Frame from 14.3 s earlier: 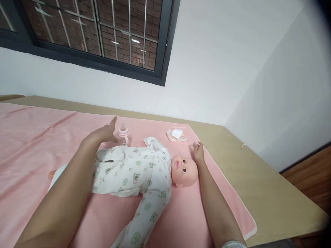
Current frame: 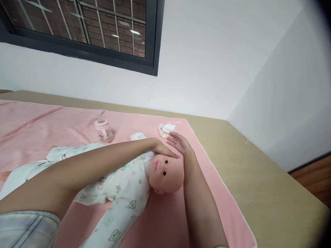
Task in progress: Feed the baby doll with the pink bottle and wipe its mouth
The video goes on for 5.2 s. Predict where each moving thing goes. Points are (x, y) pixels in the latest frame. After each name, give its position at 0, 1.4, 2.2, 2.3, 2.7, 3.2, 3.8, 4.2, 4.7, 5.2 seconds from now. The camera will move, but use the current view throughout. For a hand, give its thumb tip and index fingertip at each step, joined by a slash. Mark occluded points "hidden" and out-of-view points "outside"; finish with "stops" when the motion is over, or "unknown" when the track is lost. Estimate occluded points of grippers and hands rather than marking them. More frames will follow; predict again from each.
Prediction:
baby doll in white pajamas: (119, 180) (108, 178) stops
white wipe: (169, 128) (167, 128) (137, 155) (137, 157) (138, 156) (138, 141) (148, 166) (148, 170) (148, 169) (148, 165)
right hand: (174, 133)/(171, 133) (171, 132)/(169, 130) (143, 156)/(145, 154) (143, 156)/(145, 154) (146, 150)/(144, 148) (149, 141)/(142, 138) (162, 139)/(163, 140) (161, 141)/(160, 143) stops

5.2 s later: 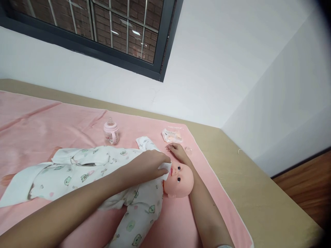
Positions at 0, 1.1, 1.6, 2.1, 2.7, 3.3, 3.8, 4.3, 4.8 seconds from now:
white wipe: (165, 170) (167, 165) (170, 160) (171, 165) (172, 167) (171, 164) (169, 173) (167, 169) (167, 166)
left hand: (160, 169)/(157, 169) (163, 164)/(165, 169) (165, 163)/(171, 166) (167, 166)/(173, 168) (168, 167)/(173, 171) (167, 164)/(168, 170) (164, 172)/(160, 174) (164, 168)/(165, 173) (164, 167)/(166, 170)

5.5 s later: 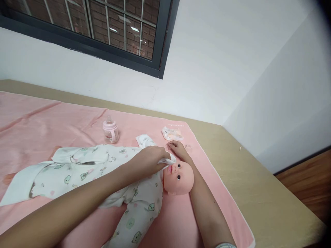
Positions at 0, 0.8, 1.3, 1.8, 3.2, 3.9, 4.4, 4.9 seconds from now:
pink baby bottle: (111, 131) (111, 131) (111, 131) (111, 131) (111, 131) (111, 131) (110, 130) (114, 124)
white wipe: (169, 160) (172, 161) (173, 162) (168, 149) (180, 133) (172, 132) stops
left hand: (166, 162)/(169, 165) (167, 164)/(174, 167) (167, 164)/(174, 169) (160, 155)/(169, 157) (110, 111)/(109, 111) (107, 119)/(103, 115) (110, 134)/(110, 125) (116, 126)/(116, 116)
right hand: (169, 144)/(167, 145) (169, 145)/(167, 146) (169, 145)/(166, 145) (168, 145)/(167, 145) (183, 135)/(182, 130) (189, 135)/(186, 132) (187, 147)/(192, 141) unknown

